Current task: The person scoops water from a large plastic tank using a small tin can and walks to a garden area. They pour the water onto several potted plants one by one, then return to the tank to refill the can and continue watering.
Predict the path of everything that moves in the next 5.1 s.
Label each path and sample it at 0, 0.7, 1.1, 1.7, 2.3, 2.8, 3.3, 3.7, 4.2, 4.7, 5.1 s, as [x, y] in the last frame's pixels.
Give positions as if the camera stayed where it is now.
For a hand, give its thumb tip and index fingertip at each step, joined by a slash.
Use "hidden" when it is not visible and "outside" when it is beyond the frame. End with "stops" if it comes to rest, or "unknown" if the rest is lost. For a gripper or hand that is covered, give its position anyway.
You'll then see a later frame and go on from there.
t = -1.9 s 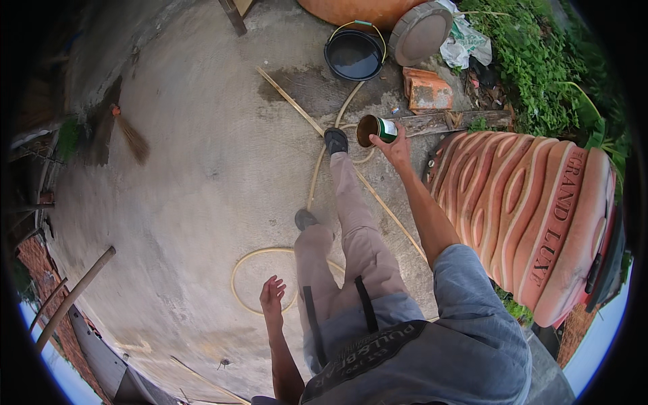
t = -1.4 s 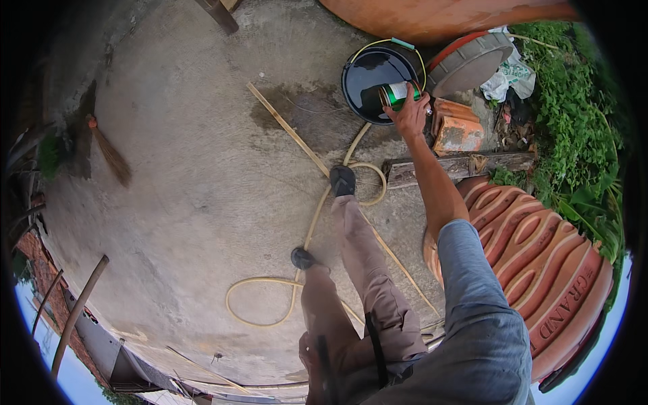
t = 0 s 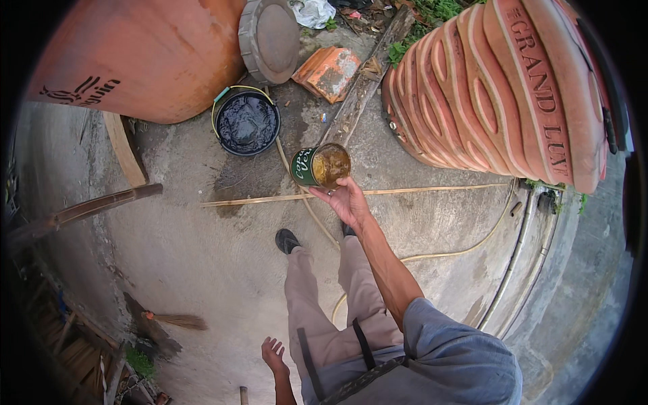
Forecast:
small green tin can: [320, 167] [492, 271] [501, 296] [509, 298] [544, 264] [552, 265] [556, 254] [564, 229] [562, 200] [561, 198] [562, 185]
left hand: [267, 342]/[269, 336] [403, 262]/[393, 263] [457, 233]/[447, 236] [534, 205]/[528, 202] [522, 219]/[517, 223] [556, 201]/[551, 201] [541, 222]/[538, 222] [543, 233]/[540, 231] [556, 218]/[552, 216] [555, 232]/[550, 232] [554, 243]/[550, 243]
right hand: [339, 180]/[328, 168] [494, 282]/[489, 274] [503, 304]/[495, 299] [513, 305]/[504, 303] [545, 280]/[539, 279] [555, 270]/[549, 270] [558, 258]/[554, 258] [565, 232]/[562, 232] [565, 202]/[561, 202] [563, 201]/[560, 199] [564, 187]/[561, 184]

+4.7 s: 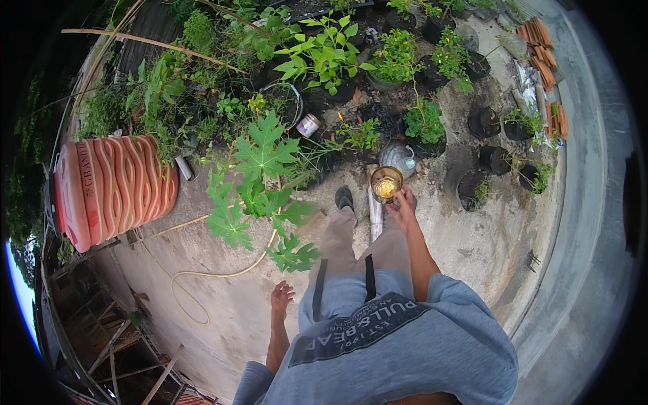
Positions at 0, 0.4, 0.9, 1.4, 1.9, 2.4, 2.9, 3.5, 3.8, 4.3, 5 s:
small green tin can: [386, 184] [366, 149] [326, 108] [352, 134] [325, 113] [408, 165] [456, 190] [448, 110] [466, 166] [468, 136] [474, 200]
left hand: [286, 284]/[285, 281] [319, 306]/[317, 301] [297, 291]/[298, 288] [297, 280]/[300, 277] [303, 278]/[305, 274] [310, 265]/[313, 263] [335, 258]/[333, 254] [342, 284]/[343, 279] [344, 269]/[341, 264] [346, 277]/[343, 270] [347, 270]/[343, 263]
right hand: [393, 191]/[399, 184] [366, 153]/[386, 144] [326, 110]/[347, 108] [348, 137]/[369, 134] [330, 117]/[343, 115] [416, 169]/[421, 166] [458, 187]/[469, 192] [462, 114]/[462, 121] [476, 167]/[473, 170] [468, 138]/[479, 147] [479, 196]/[480, 200]

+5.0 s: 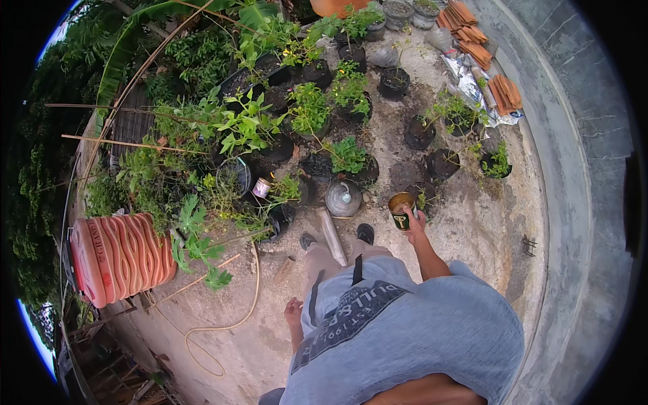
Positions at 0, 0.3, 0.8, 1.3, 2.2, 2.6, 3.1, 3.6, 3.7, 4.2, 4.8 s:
small green tin can: [403, 211] [386, 187] [368, 157] [412, 205] [413, 218] [416, 243] [398, 105] [415, 250] [416, 267] [432, 156] [426, 244]
left hand: [296, 300]/[294, 296] [293, 302]/[292, 298] [302, 310]/[300, 306] [295, 297]/[293, 292] [298, 297]/[297, 293] [295, 293]/[294, 288] [299, 301]/[298, 297] [291, 287]/[290, 282] [292, 284]/[291, 279] [289, 292]/[289, 288] [289, 288]/[287, 282]
right hand: [402, 206]/[414, 208] [383, 185]/[406, 189] [375, 157]/[380, 161] [407, 198]/[425, 208] [417, 216]/[422, 223] [417, 234]/[429, 247] [405, 106]/[405, 113] [418, 247]/[424, 255] [416, 262]/[427, 268] [433, 153]/[443, 169] [433, 243]/[429, 249]

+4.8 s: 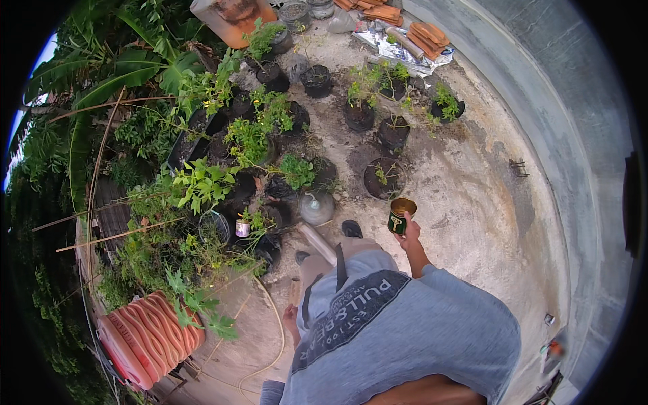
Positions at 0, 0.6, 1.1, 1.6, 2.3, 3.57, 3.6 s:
small green tin can: [402, 215] [399, 177] [405, 169] [417, 217] [455, 130] [452, 179] [447, 186]
left hand: [292, 307]/[290, 302] [287, 304]/[284, 299] [283, 314]/[288, 308] [276, 301]/[274, 297] [273, 316]/[271, 313] [284, 346]/[282, 341] [284, 350]/[283, 346]
right hand: [406, 211]/[408, 218] [396, 172]/[417, 184] [413, 168]/[412, 179] [415, 210]/[433, 223] [439, 133]/[461, 130] [428, 191]/[457, 177] [421, 194]/[455, 184]

